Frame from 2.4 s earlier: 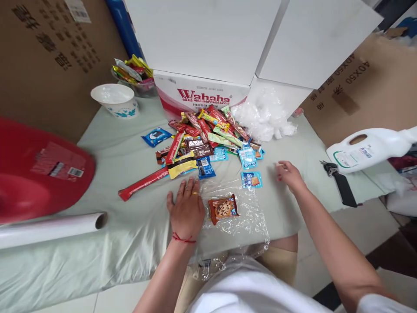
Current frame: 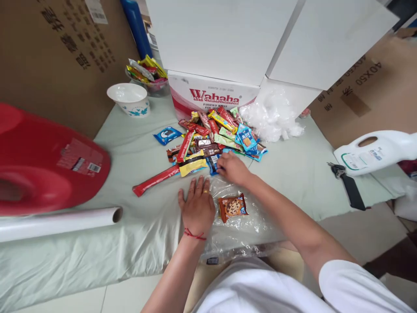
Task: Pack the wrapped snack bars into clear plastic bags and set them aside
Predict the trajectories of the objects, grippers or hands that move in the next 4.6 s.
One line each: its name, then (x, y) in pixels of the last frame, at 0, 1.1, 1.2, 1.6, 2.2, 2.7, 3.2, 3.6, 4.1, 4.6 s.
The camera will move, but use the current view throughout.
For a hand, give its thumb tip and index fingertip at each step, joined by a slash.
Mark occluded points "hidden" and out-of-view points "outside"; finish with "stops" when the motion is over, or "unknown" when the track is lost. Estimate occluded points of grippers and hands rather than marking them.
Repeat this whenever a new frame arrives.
brown cookie snack packet bundle: (233, 207) (228, 212) (228, 209) (228, 209) (227, 208) (233, 209) (231, 208) (230, 205) (221, 207) (221, 210)
clear plastic wrap: (242, 226) (225, 214) (223, 213) (224, 209) (222, 203) (227, 199) (231, 200) (229, 200) (221, 204) (219, 208)
left hand: (207, 196)/(209, 181) (203, 191)/(206, 181) (202, 191)/(204, 182) (201, 247)/(197, 217) (182, 199)/(181, 206) (234, 216)/(240, 206) (231, 213)/(235, 204) (229, 212)/(233, 200) (203, 197)/(201, 179) (196, 200)/(190, 200)
right hand: (218, 173)/(218, 171) (240, 205)/(235, 206) (237, 201)/(235, 204) (234, 196)/(238, 200) (237, 194)/(241, 196) (240, 193)/(241, 194) (230, 183)/(232, 183) (235, 190)/(233, 192) (233, 210)/(219, 201) (235, 213)/(219, 206)

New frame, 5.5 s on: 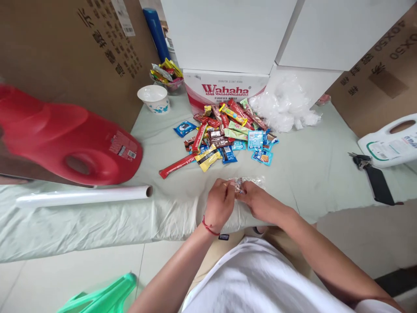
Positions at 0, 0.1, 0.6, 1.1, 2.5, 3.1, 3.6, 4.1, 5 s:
brown cookie snack packet bundle: (237, 187) (237, 188) (234, 187) (233, 185) (259, 182) (336, 154) (326, 102) (330, 102) (330, 102)
clear plastic wrap: (240, 185) (240, 186) (245, 188) (233, 183) (260, 183) (337, 154) (326, 102) (330, 102) (330, 102)
left hand: (233, 183)/(238, 187) (237, 189)/(239, 186) (236, 196)/(238, 182) (237, 196)/(241, 184) (260, 182)/(259, 178) (290, 196)/(293, 190) unknown
right hand: (242, 202)/(230, 201) (253, 195)/(241, 199) (254, 183)/(256, 187) (237, 179)/(240, 185) (282, 193)/(265, 186) (334, 150)/(338, 154) (337, 101)/(326, 106) (311, 123)/(312, 131) (304, 123)/(306, 119)

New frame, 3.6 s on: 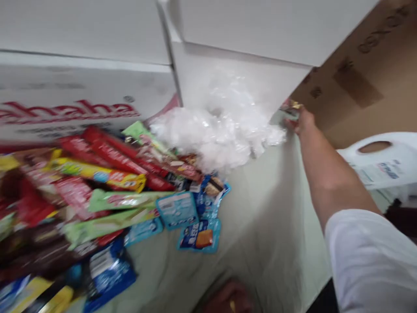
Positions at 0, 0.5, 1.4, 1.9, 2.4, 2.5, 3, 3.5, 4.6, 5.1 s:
clear plastic wrap: hidden hidden (257, 232) outside outside outside outside outside outside outside
right hand: (306, 109)/(293, 116) (279, 162)/(281, 170) (269, 244)/(274, 210) outside/(266, 297) outside outside outside outside outside outside

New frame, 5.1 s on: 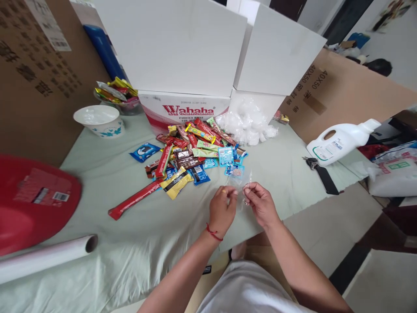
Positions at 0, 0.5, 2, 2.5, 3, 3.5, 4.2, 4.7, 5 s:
clear plastic wrap: (240, 184) (223, 195) (218, 226) (203, 235) (208, 223) (209, 217) (215, 218) (210, 221) (216, 222)
right hand: (246, 190)/(246, 190) (247, 191)/(247, 194) (226, 183)/(229, 187) (195, 197)/(195, 200) (226, 185)/(227, 184) (218, 259)/(208, 235) (249, 246)/(237, 232) (244, 231)/(227, 225) outside/(193, 309)

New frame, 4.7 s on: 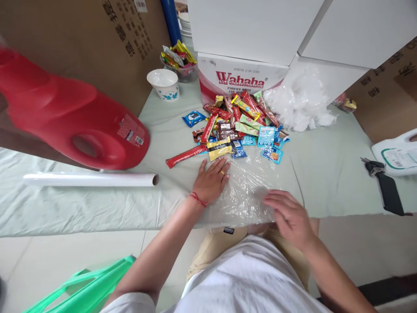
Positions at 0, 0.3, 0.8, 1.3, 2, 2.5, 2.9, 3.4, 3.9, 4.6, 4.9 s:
clear plastic wrap: (242, 191) (250, 193) (248, 194) (248, 194) (248, 194) (248, 194) (248, 194) (248, 194) (252, 186) (242, 179) (245, 180)
dark blue snack packet: (238, 150) (238, 150) (236, 146) (248, 142) (217, 149) (267, 136) (245, 182) stops
yellow snack packet with black stripe: (220, 149) (220, 149) (220, 149) (220, 149) (215, 157) (256, 140) (238, 188) (235, 186) (244, 191) stops
left hand: (228, 175)/(232, 164) (227, 175)/(231, 164) (232, 181)/(235, 168) (234, 184)/(236, 168) (238, 190)/(236, 169) (239, 191)/(236, 168) (238, 192)/(234, 167) (236, 192)/(232, 166) (234, 185)/(234, 166) (211, 171)/(222, 158) (235, 216)/(231, 184)
right hand: (273, 210)/(258, 199) (228, 259)/(218, 251) (234, 148)/(244, 145) (247, 150)/(254, 145) (224, 155)/(217, 143) (258, 151)/(256, 135) (249, 191)/(245, 178) (246, 193)/(243, 173) (248, 213)/(247, 213) (248, 173)/(246, 175) (245, 173)/(245, 176)

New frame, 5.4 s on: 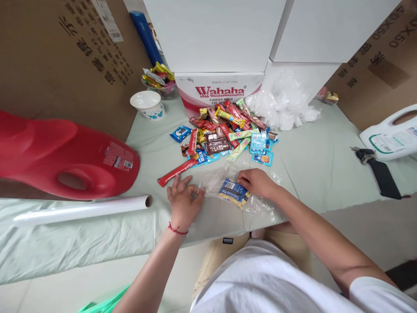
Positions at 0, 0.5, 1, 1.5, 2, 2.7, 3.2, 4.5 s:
clear plastic wrap: (235, 190) (237, 188) (243, 193) (249, 189) (227, 183) (221, 191) (222, 195) (231, 198)
dark blue snack packet: (233, 190) (234, 189) (239, 192) (243, 194) (238, 191) (233, 188) (233, 189) (235, 192)
yellow snack packet with black stripe: (233, 199) (232, 199) (241, 202) (242, 204) (238, 207) (247, 188) stops
left hand: (202, 188)/(200, 196) (184, 182)/(182, 187) (237, 192)/(240, 187) (238, 193)/(243, 191) (234, 195)/(237, 197) (215, 186)/(217, 161) (178, 184)/(187, 180) (210, 190)/(205, 184)
right hand: (240, 181)/(240, 184) (239, 182)/(239, 185) (240, 180)/(241, 183) (246, 170)/(249, 171) (233, 187)/(228, 187) (235, 205)/(216, 206) (241, 207)/(232, 216) (238, 211)/(232, 210)

